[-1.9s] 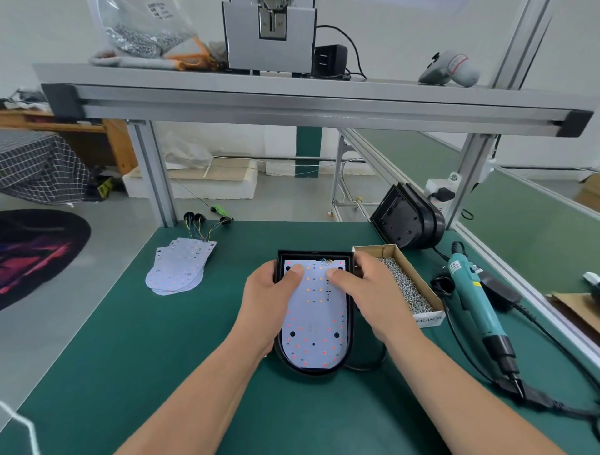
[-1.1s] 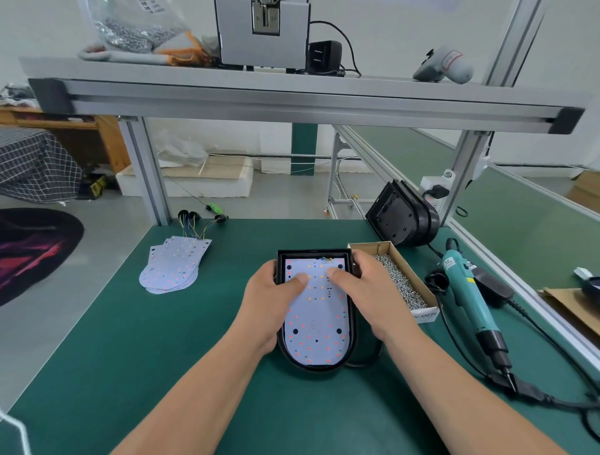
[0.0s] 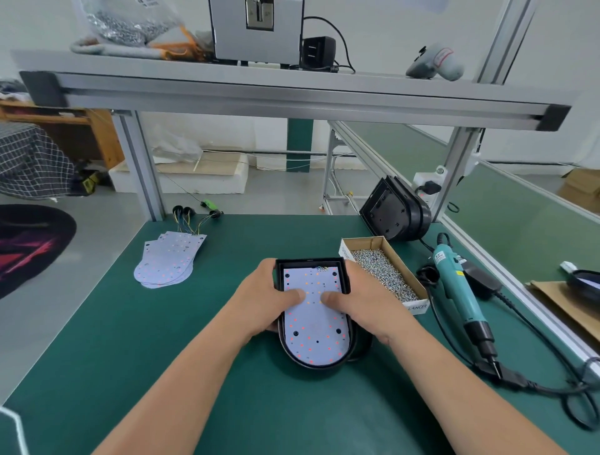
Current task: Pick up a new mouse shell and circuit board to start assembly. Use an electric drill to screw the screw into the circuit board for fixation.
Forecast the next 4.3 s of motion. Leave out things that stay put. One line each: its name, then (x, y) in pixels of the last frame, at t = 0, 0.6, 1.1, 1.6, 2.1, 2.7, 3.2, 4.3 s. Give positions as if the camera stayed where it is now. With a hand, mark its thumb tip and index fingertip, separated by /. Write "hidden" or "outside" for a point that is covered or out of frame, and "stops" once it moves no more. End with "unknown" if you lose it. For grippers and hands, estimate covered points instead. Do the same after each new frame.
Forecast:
teal electric screwdriver: (463, 298) (462, 295) (461, 292) (474, 267) (475, 268) (476, 267) (455, 268) (438, 253)
small silver screw: hidden hidden hidden hidden hidden hidden (337, 259) (328, 300)
left hand: (300, 294)/(291, 271) (304, 290)/(285, 277) (308, 260)/(294, 242) (378, 284)/(375, 290) (389, 290)/(389, 293) (389, 275)/(389, 282) (339, 257)/(343, 256) (331, 313)/(328, 303)
right hand: (325, 296)/(321, 269) (408, 258)/(412, 262) (444, 303)/(464, 298) (463, 257)/(458, 259) (461, 257)/(458, 257) (461, 257)/(452, 254) (460, 248)/(436, 253) (416, 227)/(424, 225)

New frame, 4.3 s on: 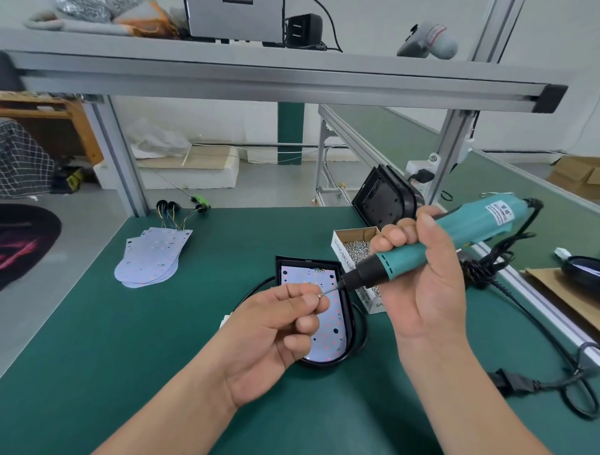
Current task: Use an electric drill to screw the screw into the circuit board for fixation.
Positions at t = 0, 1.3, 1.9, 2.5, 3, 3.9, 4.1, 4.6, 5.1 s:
black shell with white circuit board and cable: (315, 311) (315, 311) (313, 310) (311, 311) (311, 312) (323, 326) stops
teal electric screwdriver: (436, 242) (417, 256) (398, 257) (386, 256) (363, 253) (417, 254) (421, 253) (434, 250) (424, 252)
small silver screw: (320, 296) (324, 303) (321, 334) (314, 340) (312, 341) hidden hidden hidden hidden
small silver screw: hidden hidden hidden hidden hidden hidden hidden (311, 302) (323, 314)
left hand: (323, 309)/(320, 298) (301, 290)/(313, 292) (298, 307)/(276, 318) (288, 318)/(265, 318) (287, 318)/(267, 318) (270, 283)/(280, 277) (277, 265)/(283, 282) (313, 311)/(327, 300) (322, 319)/(331, 305)
right hand: (412, 216)/(420, 213) (402, 226)/(404, 233) (362, 246)/(375, 242) (345, 256)/(355, 248) (319, 266)/(328, 256) (392, 235)/(402, 231) (395, 235)/(403, 229) (414, 227)/(421, 221) (401, 232)/(409, 225)

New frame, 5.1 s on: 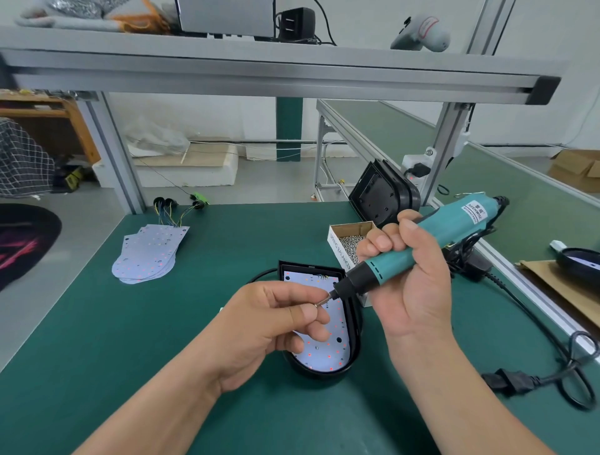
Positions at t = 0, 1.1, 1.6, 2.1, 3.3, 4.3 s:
teal electric screwdriver: (415, 244) (420, 245) (428, 238) (417, 237) (410, 234) (389, 251)
small silver screw: (316, 306) (326, 290) (338, 285) (336, 294) (322, 293) hidden
left hand: (315, 311)/(324, 297) (283, 282)/(284, 270) (296, 308)/(289, 304) (284, 316)/(286, 308) (285, 284)/(284, 313) (249, 274)/(261, 270)
right hand: (392, 224)/(400, 218) (406, 217)/(408, 227) (399, 219)/(410, 224) (385, 226)/(398, 224) (378, 223)/(384, 213) (363, 238)/(369, 229)

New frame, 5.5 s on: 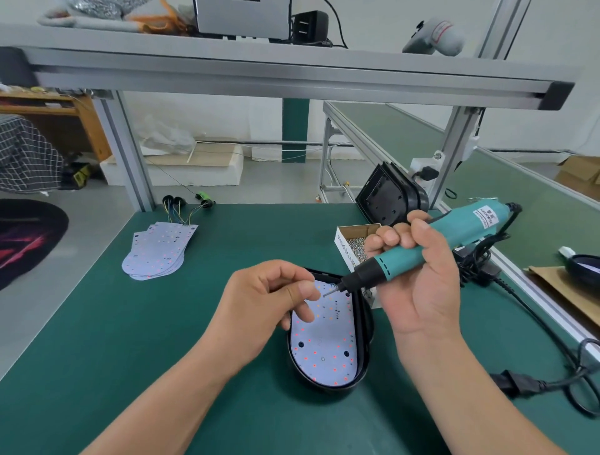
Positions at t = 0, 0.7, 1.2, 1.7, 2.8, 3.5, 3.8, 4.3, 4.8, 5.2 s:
black shell with white circuit board and cable: (325, 329) (325, 329) (325, 329) (325, 329) (325, 329) (326, 333) (326, 334) (328, 337) (326, 333) (317, 318)
teal electric screwdriver: (425, 244) (427, 245) (431, 242) (431, 242) (419, 246) (393, 239) (386, 238) (371, 231) (399, 226) (443, 249)
small silver screw: hidden (323, 294) (322, 294) (324, 296) (317, 297) (308, 290) (303, 292) (301, 296) hidden hidden
left hand: (311, 287)/(310, 284) (322, 297)/(326, 286) (316, 299)/(323, 285) (316, 299)/(322, 287) (321, 305)/(324, 271) (303, 321)/(310, 306) (302, 321)/(305, 305) (300, 321)/(305, 314) (301, 320)/(311, 309) (295, 304)/(311, 290)
right hand: (405, 222)/(410, 216) (407, 220)/(412, 216) (403, 222)/(411, 214) (403, 223)/(409, 215) (402, 220)/(405, 227) (369, 219)/(377, 223) (360, 223)/(368, 224) (330, 232)/(342, 228) (362, 216)/(367, 204) (434, 221)/(424, 231)

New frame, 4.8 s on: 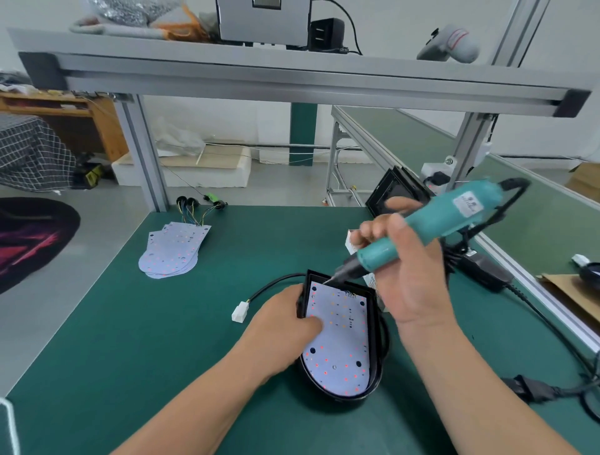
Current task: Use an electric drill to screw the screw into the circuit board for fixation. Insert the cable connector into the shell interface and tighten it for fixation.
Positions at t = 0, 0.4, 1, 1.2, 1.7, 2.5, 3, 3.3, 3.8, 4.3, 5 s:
black shell with white circuit board and cable: (339, 335) (331, 320) (293, 285) (290, 287) (298, 299) (328, 322) (317, 348) (321, 343) (323, 337) (324, 335) (330, 293)
teal electric screwdriver: (417, 231) (458, 254) (452, 292) stops
left hand: (315, 322)/(324, 311) (309, 305)/(326, 292) (287, 278)/(310, 283) (295, 285)/(314, 280) (304, 280)/(318, 271) (290, 339)/(322, 281) (320, 287)/(318, 298) (322, 299)/(311, 306) (316, 312)/(305, 316) (310, 319)/(300, 318) (339, 348)/(288, 233)
right hand: (379, 220)/(383, 209) (448, 226)/(438, 237) (437, 274)/(442, 278) (443, 260)/(443, 270) (320, 304)/(313, 309) (339, 261)/(333, 272) (313, 291)/(324, 299) (322, 284)/(327, 291) (328, 280)/(330, 288) (330, 277)/(332, 285) (359, 250)/(356, 264)

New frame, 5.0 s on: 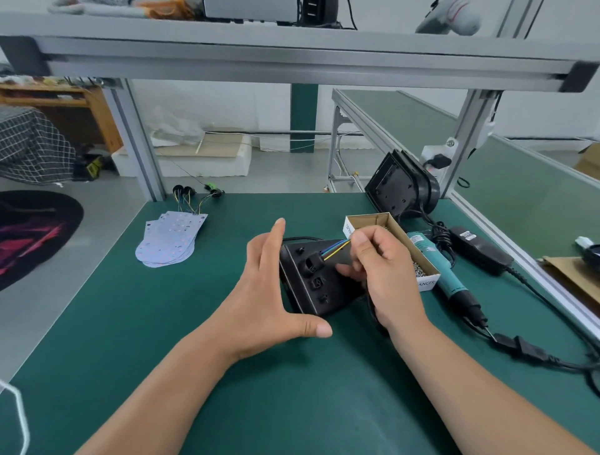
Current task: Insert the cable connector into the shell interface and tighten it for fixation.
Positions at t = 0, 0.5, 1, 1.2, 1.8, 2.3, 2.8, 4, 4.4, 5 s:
black shell with white circuit board and cable: (323, 279) (323, 277) (318, 294) (319, 293) (317, 289) (320, 301) stops
left hand: (332, 333)/(281, 219) (317, 318)/(281, 223) (311, 279)/(284, 235) (317, 319)/(279, 232) (309, 295)/(282, 225) (310, 278)/(282, 227) (310, 274)/(293, 221) (308, 278)/(289, 227) (301, 270)/(295, 237) (301, 266)/(290, 235)
right hand: (354, 235)/(350, 249) (349, 238)/(337, 219) (314, 263)/(309, 253) (317, 258)/(312, 250) (322, 247)/(312, 238) (324, 248)/(313, 235) (323, 250)/(313, 242) (321, 245)/(309, 245) (315, 249)/(306, 239) (291, 299)/(298, 264)

